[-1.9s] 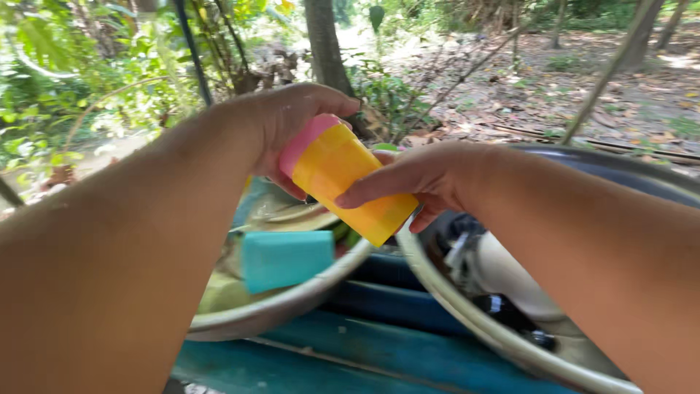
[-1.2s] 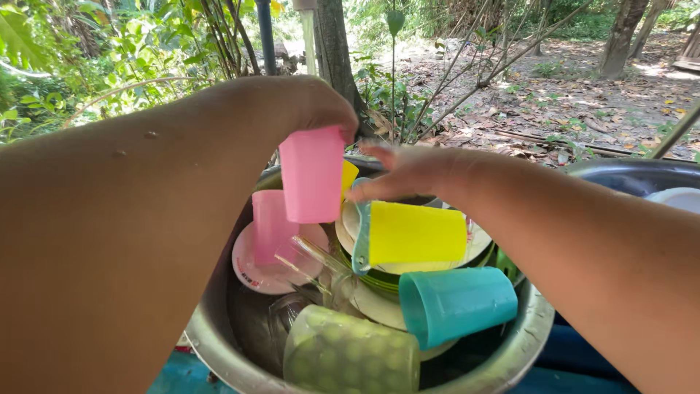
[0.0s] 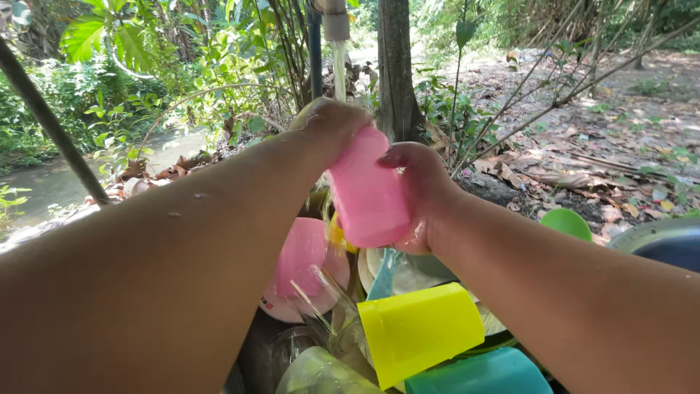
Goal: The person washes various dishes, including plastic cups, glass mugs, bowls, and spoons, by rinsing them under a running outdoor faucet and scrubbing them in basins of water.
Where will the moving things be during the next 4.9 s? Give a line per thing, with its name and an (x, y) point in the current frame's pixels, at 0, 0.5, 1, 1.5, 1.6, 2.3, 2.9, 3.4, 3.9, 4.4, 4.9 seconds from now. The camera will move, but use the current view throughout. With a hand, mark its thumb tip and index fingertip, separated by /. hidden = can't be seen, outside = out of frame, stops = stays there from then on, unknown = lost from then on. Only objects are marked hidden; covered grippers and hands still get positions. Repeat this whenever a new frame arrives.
pink plastic cup: (367, 188) (362, 165) (309, 197) (243, 278) (248, 296) (264, 317) stops
striped mug: hidden hidden hidden hidden hidden hidden outside (649, 192) (389, 152) (405, 173) (395, 175)
left hand: (369, 124)/(368, 123) (336, 113)/(349, 134) (318, 166)/(318, 166) (282, 245)/(275, 243) (296, 238)/(289, 235) outside outside (601, 148)/(625, 199) (324, 109)/(353, 122) (389, 103)/(390, 140) (360, 135)/(383, 154)
right hand: (392, 151)/(343, 164) (405, 132)/(389, 133) (369, 176)/(358, 193) (342, 221)/(344, 231) (342, 224)/(345, 231) outside outside outside (428, 116)/(397, 119) (432, 167)/(396, 164) (424, 150)/(420, 150)

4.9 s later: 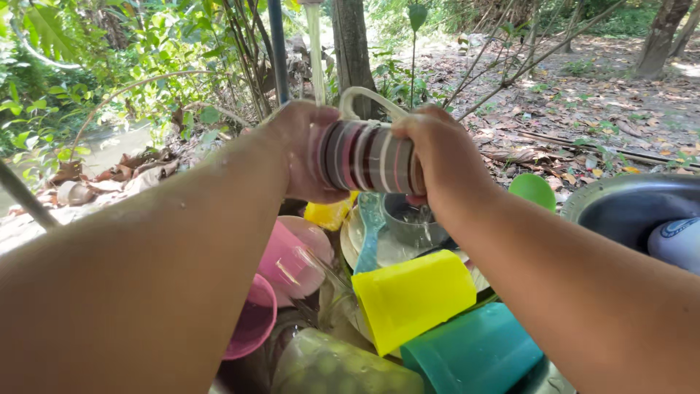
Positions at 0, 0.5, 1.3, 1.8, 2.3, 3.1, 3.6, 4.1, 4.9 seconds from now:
striped mug: (370, 156) (295, 169) (250, 235) (259, 251) (267, 267) stops
white mug with blue handle: (678, 243) hidden hidden hidden hidden outside outside (492, 136) (376, 123)
left hand: (336, 114)/(360, 134) (288, 109)/(289, 129) (249, 227)/(242, 199) (293, 216)/(227, 178) (574, 180)/(551, 143) outside outside (488, 85)/(503, 109) (372, 55)/(382, 96)
right hand: (405, 126)/(400, 127) (348, 171)/(329, 172) (304, 253)/(324, 239) (282, 219)/(304, 218) (593, 166)/(589, 160) outside outside (512, 98)/(466, 115) (416, 112)/(368, 135)

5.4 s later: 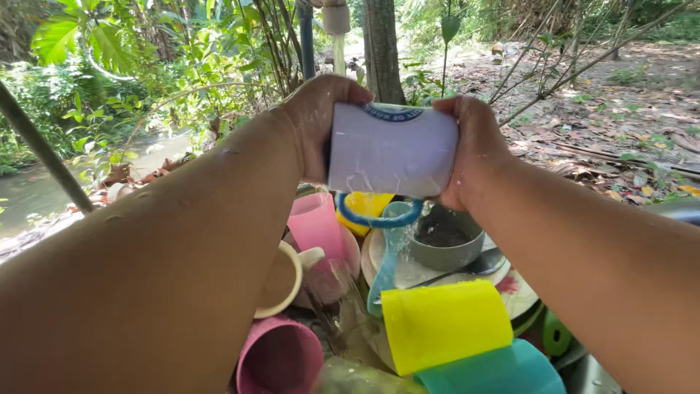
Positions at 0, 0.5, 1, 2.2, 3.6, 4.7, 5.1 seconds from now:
white mug with blue handle: (392, 151) (462, 161) (547, 198) (454, 246) stops
cream mug with lettering: outside outside outside outside (443, 150) (372, 174) (362, 141)
gray bowl: (444, 238) (426, 226) (409, 216) (375, 237) stops
left hand: (370, 91)/(390, 121) (404, 85)/(424, 97) (423, 234)/(411, 232) (638, 220)/(628, 204) (410, 96)/(401, 109) (371, 102)/(375, 123) (317, 111)/(353, 125)
right hand: (436, 102)/(419, 114) (501, 155)/(457, 148) (617, 152)/(600, 163) (628, 233)/(620, 234) (512, 135)/(450, 170) (389, 141)/(357, 160) (382, 89)/(382, 72)

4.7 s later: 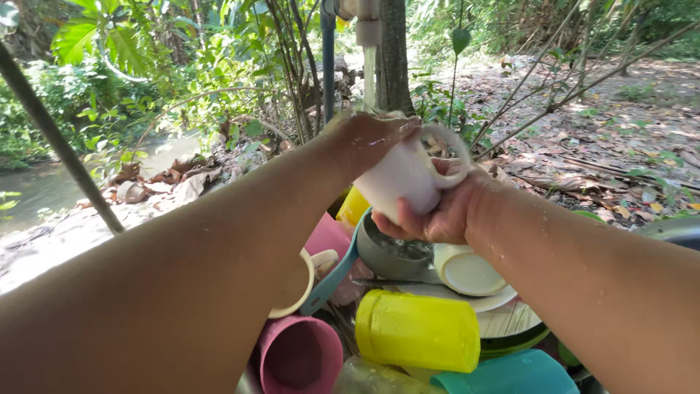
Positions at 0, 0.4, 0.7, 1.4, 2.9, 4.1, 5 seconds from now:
cream mug with lettering: (399, 178) (399, 147) (392, 178) (353, 220) hidden (383, 255) (383, 255)
large cream bowl: hidden hidden hidden hidden outside outside (556, 156)
left hand: (404, 110)/(405, 130) (355, 117)/(386, 131) (366, 121)/(392, 149) (379, 207)/(290, 182) outside outside/(698, 333) (423, 115)/(422, 79)
right hand: (419, 148)/(388, 165) (423, 100)/(421, 83) (417, 184)/(431, 120) (387, 261)/(381, 246) outside outside (586, 125)/(511, 148)

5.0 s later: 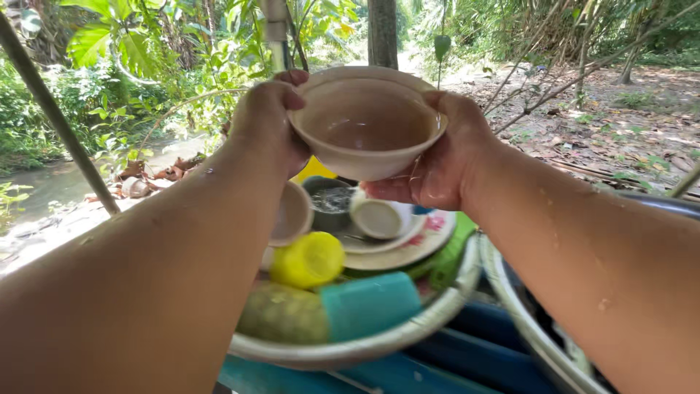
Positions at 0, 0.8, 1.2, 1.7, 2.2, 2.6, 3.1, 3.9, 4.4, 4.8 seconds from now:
large cream bowl: (366, 123) (311, 134) (329, 128) (269, 130) (266, 150) (275, 172) (268, 170) (268, 160) stops
small white bowl with dark rim: hidden hidden hidden hidden hidden hidden hidden (685, 338) (652, 339) (646, 306)
left hand: (300, 97)/(305, 70) (345, 146)/(341, 136) (367, 140)/(358, 130) (229, 73)/(247, 91) (252, 149)/(244, 163) (244, 144)/(242, 159) (236, 133)/(240, 143) (593, 244)/(584, 242) (621, 290)/(605, 296) (569, 271)/(580, 291)
right hand: (428, 104)/(389, 127) (336, 96)/(329, 129) (343, 93)/(336, 121) (317, 104)/(326, 144) (285, 131)/(293, 145) (299, 174)/(305, 176) (337, 168)/(330, 168) (638, 227)/(654, 233) (666, 301)/(662, 336) (659, 251)/(653, 266)

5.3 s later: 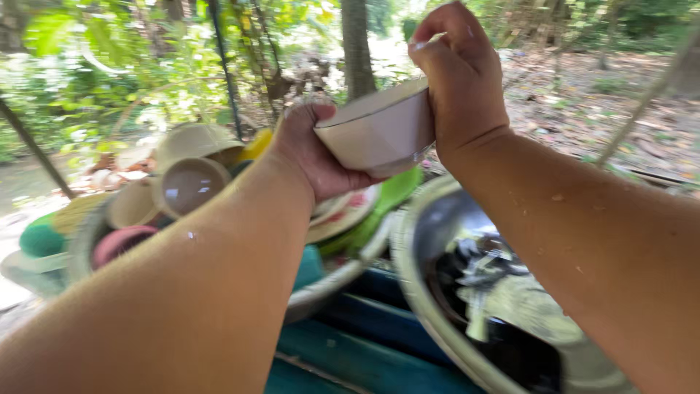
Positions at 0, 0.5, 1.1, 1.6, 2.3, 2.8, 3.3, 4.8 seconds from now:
small white bowl with dark rim: (377, 129) (227, 110) (250, 130) (270, 136) (274, 180) (258, 171) stops
bunch of metal spoons: (481, 274) (481, 274) (481, 274) (481, 274) (481, 274) (481, 274) (510, 280) (515, 232)
left hand: (338, 103)/(383, 105) (225, 101)/(233, 86) (290, 131)/(289, 128) (274, 82)/(265, 104) (289, 153)/(289, 155) (458, 173)/(460, 172) (502, 272)/(500, 274) (541, 211)/(540, 212)
right hand: (428, 53)/(430, 52) (262, 81)/(261, 107) (255, 85)/(256, 107) (313, 95)/(317, 121) (327, 161)/(328, 136) (482, 185)/(492, 195) (554, 288)/(580, 319) (542, 185)/(531, 215)

